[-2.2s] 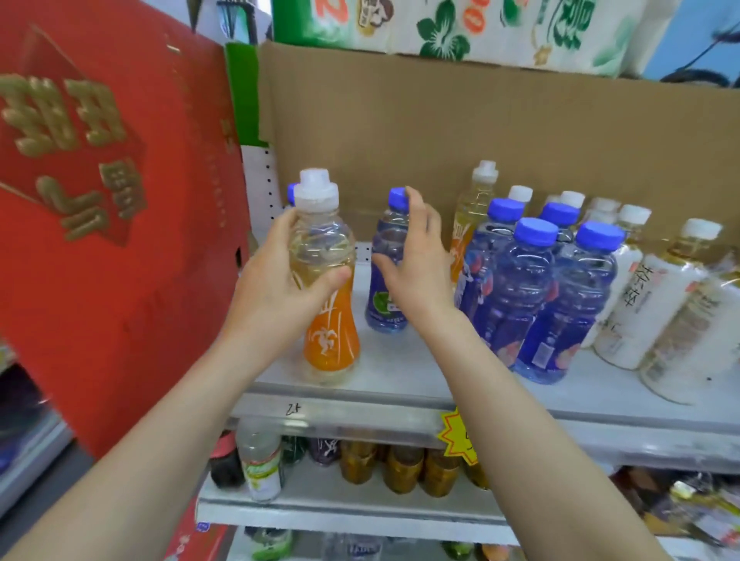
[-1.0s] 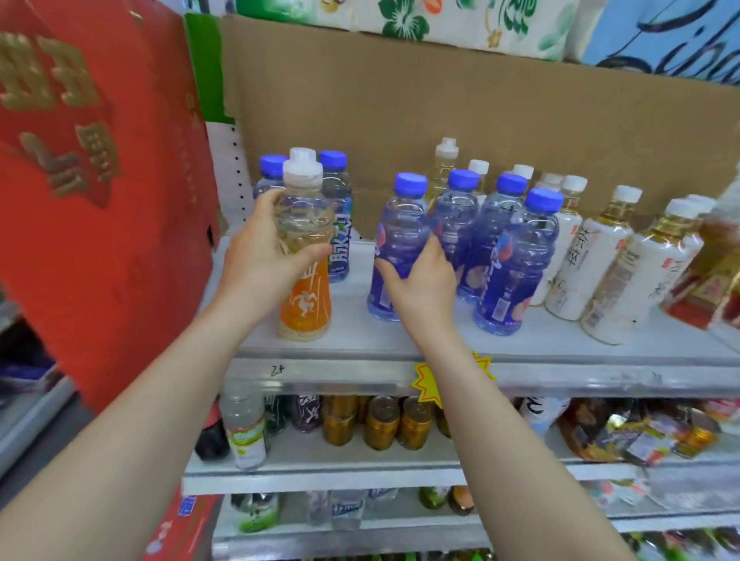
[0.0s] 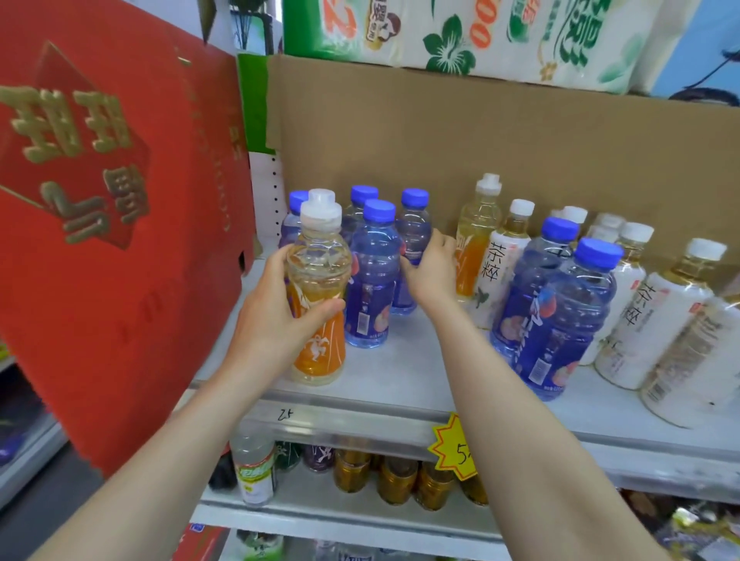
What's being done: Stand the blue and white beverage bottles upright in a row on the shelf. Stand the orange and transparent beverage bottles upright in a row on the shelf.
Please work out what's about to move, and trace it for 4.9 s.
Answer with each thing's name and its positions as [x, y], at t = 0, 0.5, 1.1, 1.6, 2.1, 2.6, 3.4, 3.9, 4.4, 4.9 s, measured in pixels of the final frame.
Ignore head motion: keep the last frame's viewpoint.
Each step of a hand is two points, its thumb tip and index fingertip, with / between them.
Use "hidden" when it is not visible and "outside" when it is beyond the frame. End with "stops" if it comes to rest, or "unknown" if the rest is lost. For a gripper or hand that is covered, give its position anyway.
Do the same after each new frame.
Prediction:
orange drink bottle with white cap: [318, 289] [318, 295] [319, 288] [324, 279] [436, 359] [724, 497] outside outside outside outside
orange drink bottle with white cap: [475, 237] [476, 227] [457, 274] [464, 286] [660, 462] outside outside outside outside outside
left hand: [339, 302]/[308, 246] [346, 305]/[312, 247] [344, 303]/[311, 255] [352, 313]/[322, 279] [477, 425]/[462, 384] outside outside outside outside outside
right hand: [397, 258]/[423, 235] [461, 207]/[511, 180] [459, 220]/[480, 201] [434, 288]/[460, 274] [610, 434]/[615, 411] outside outside outside outside outside

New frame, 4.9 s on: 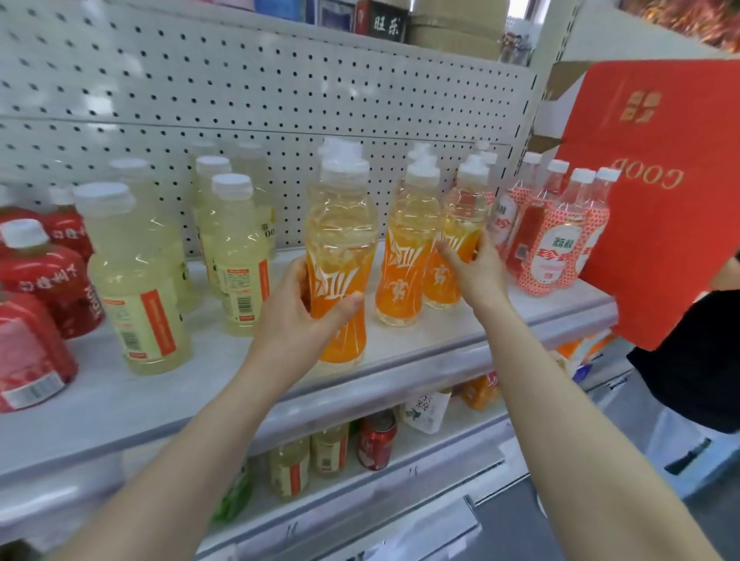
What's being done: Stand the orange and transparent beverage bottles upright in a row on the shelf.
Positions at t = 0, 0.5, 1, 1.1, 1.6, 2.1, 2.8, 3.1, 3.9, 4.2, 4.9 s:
orange drink bottle with white cap: [340, 261] [341, 237] [341, 237] [341, 237] [341, 237] [341, 237] hidden hidden hidden hidden hidden
orange drink bottle with white cap: [456, 235] [474, 261] [456, 245] [452, 242] [451, 242] [451, 242] hidden hidden hidden hidden hidden
left hand: [362, 294]/[336, 260] [456, 273]/[408, 214] [414, 256]/[393, 194] [415, 257]/[394, 193] [399, 263]/[398, 204] [123, 445]/[119, 384] unknown
right hand: [439, 242]/[467, 224] [464, 244]/[489, 225] [443, 233]/[478, 202] [443, 229]/[485, 197] [455, 259]/[487, 214] [242, 418]/[261, 354] unknown

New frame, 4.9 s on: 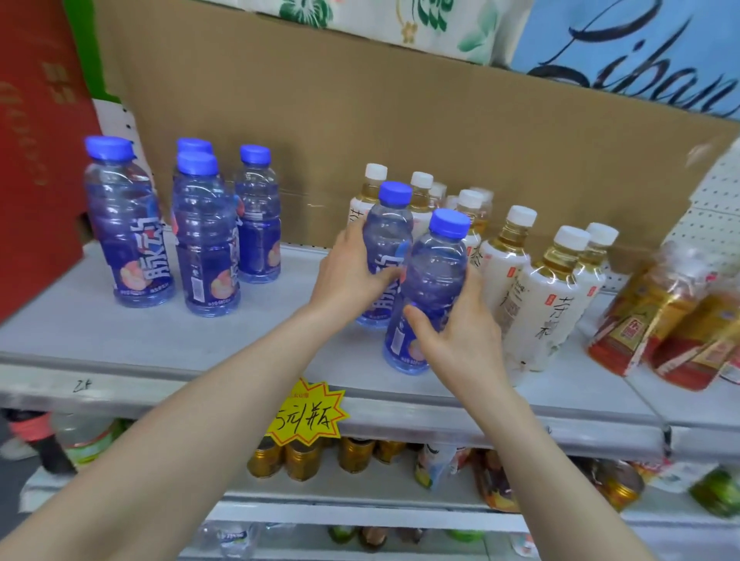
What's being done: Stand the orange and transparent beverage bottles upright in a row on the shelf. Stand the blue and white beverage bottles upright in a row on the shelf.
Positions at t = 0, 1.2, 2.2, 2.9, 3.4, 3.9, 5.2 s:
blue bottle with peach label: [383, 252] [221, 263] stops
blue bottle with peach label: [428, 293] [296, 215] stops
white-label tea bottle: [364, 211] [364, 211] [344, 263] [326, 266] stops
white-label tea bottle: [420, 206] [420, 206] [412, 228] [360, 231] [360, 219] stops
white-label tea bottle: [468, 231] [468, 231] [468, 231] [468, 231] [457, 264] [428, 293] [385, 286]
white-label tea bottle: [540, 304] [540, 304] [540, 304] [540, 304] [539, 310] [488, 302] [435, 239]
left hand: [401, 267]/[377, 225] [243, 281]/[181, 214] [358, 275]/[332, 241] [341, 285]/[309, 228] [462, 275]/[437, 224] [440, 300]/[416, 258] [512, 302]/[470, 256]
right hand: [409, 306]/[448, 258] [306, 245]/[331, 206] [403, 236]/[430, 178] [367, 225]/[384, 185] [522, 308]/[584, 281] [470, 306]/[504, 273] [568, 303]/[602, 283]

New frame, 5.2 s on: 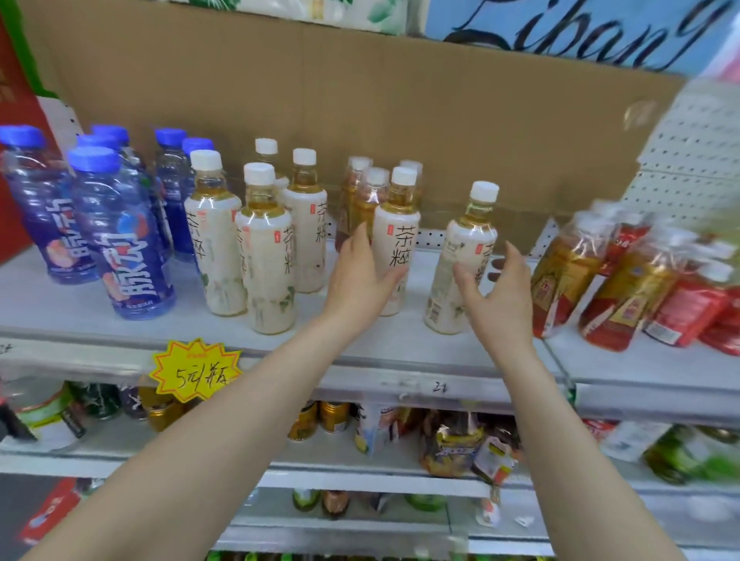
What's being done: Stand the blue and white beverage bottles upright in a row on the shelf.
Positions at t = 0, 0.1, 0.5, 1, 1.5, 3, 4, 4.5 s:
white-label tea bottle: [393, 241] [394, 240] [351, 255] [333, 254] stops
white-label tea bottle: [462, 260] [462, 259] [396, 240] [353, 211] stops
brown and red drink bottle: [412, 185] [412, 185] [412, 185] [411, 201] [486, 217] stops
brown and red drink bottle: [367, 208] [367, 208] [367, 208] [367, 208] [422, 254] [410, 275] [415, 274] [436, 263]
brown and red drink bottle: [353, 199] [353, 199] [353, 199] [353, 199] [353, 199] [353, 199] [471, 258] [490, 257]
left hand: [409, 264]/[372, 222] [411, 262]/[378, 229] [365, 278]/[332, 245] [351, 276]/[311, 243] [346, 277]/[320, 218] [432, 279]/[401, 218] [440, 280]/[412, 223] [458, 268]/[430, 211]
right hand: [458, 262]/[502, 242] [451, 267]/[478, 248] [388, 253]/[404, 226] [384, 200]/[399, 188] [414, 239]/[428, 219] [438, 204]/[461, 155] [464, 249]/[485, 234] [481, 249]/[502, 236]

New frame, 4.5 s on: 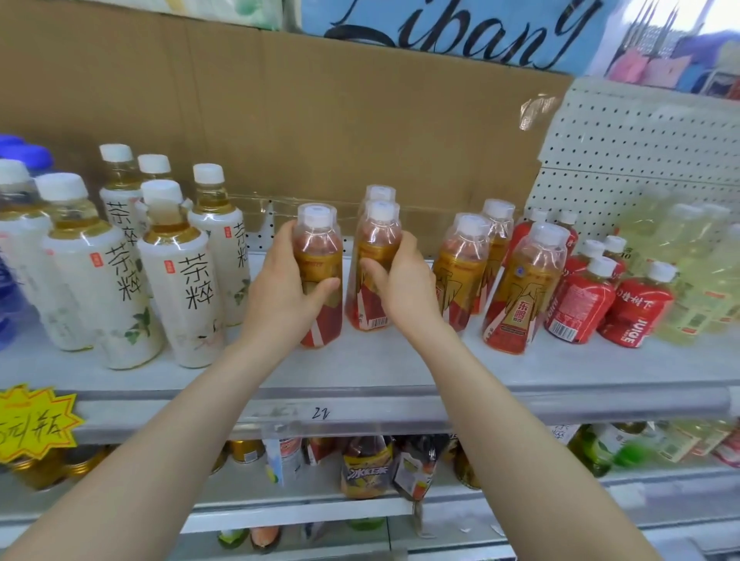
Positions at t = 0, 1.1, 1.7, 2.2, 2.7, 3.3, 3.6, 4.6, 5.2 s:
brown and red drink bottle: [373, 266] [321, 266] hidden hidden hidden hidden hidden hidden hidden
left hand: [338, 280]/[301, 220] outside outside outside outside outside outside outside outside
right hand: [366, 257]/[391, 243] [97, 192]/[86, 164] outside outside outside outside outside outside outside

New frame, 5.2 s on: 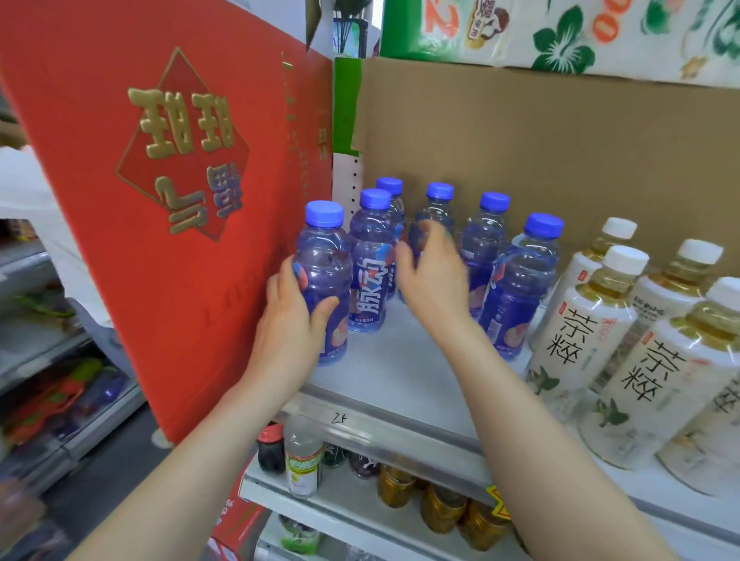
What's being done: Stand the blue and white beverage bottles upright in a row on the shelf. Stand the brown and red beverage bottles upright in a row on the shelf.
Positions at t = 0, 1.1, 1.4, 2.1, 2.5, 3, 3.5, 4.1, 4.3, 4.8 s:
blue bottle with green lime label: [431, 235] [444, 217] stops
blue bottle with peach label: [481, 252] [481, 252] [481, 252] [481, 252] [481, 252] [481, 252] [475, 261] [476, 259] [479, 261] [477, 326]
blue bottle with peach label: [518, 288] [518, 288] [503, 283] [420, 270] [418, 264] stops
left hand: [329, 297]/[307, 256] [329, 296]/[310, 258] [329, 294]/[309, 255] [334, 294]/[313, 257] [333, 293]/[313, 257] [332, 293]/[315, 253] [333, 294]/[318, 254] [332, 294]/[318, 256] [333, 295]/[318, 257] [342, 304]/[309, 256]
right hand: [402, 244]/[423, 223] [495, 249]/[514, 201] [494, 262]/[545, 209] [402, 254]/[441, 238] [399, 253]/[449, 229] [487, 259]/[536, 236] [458, 265]/[500, 230] [450, 260]/[501, 239] [452, 262]/[502, 240] [443, 306]/[502, 271]

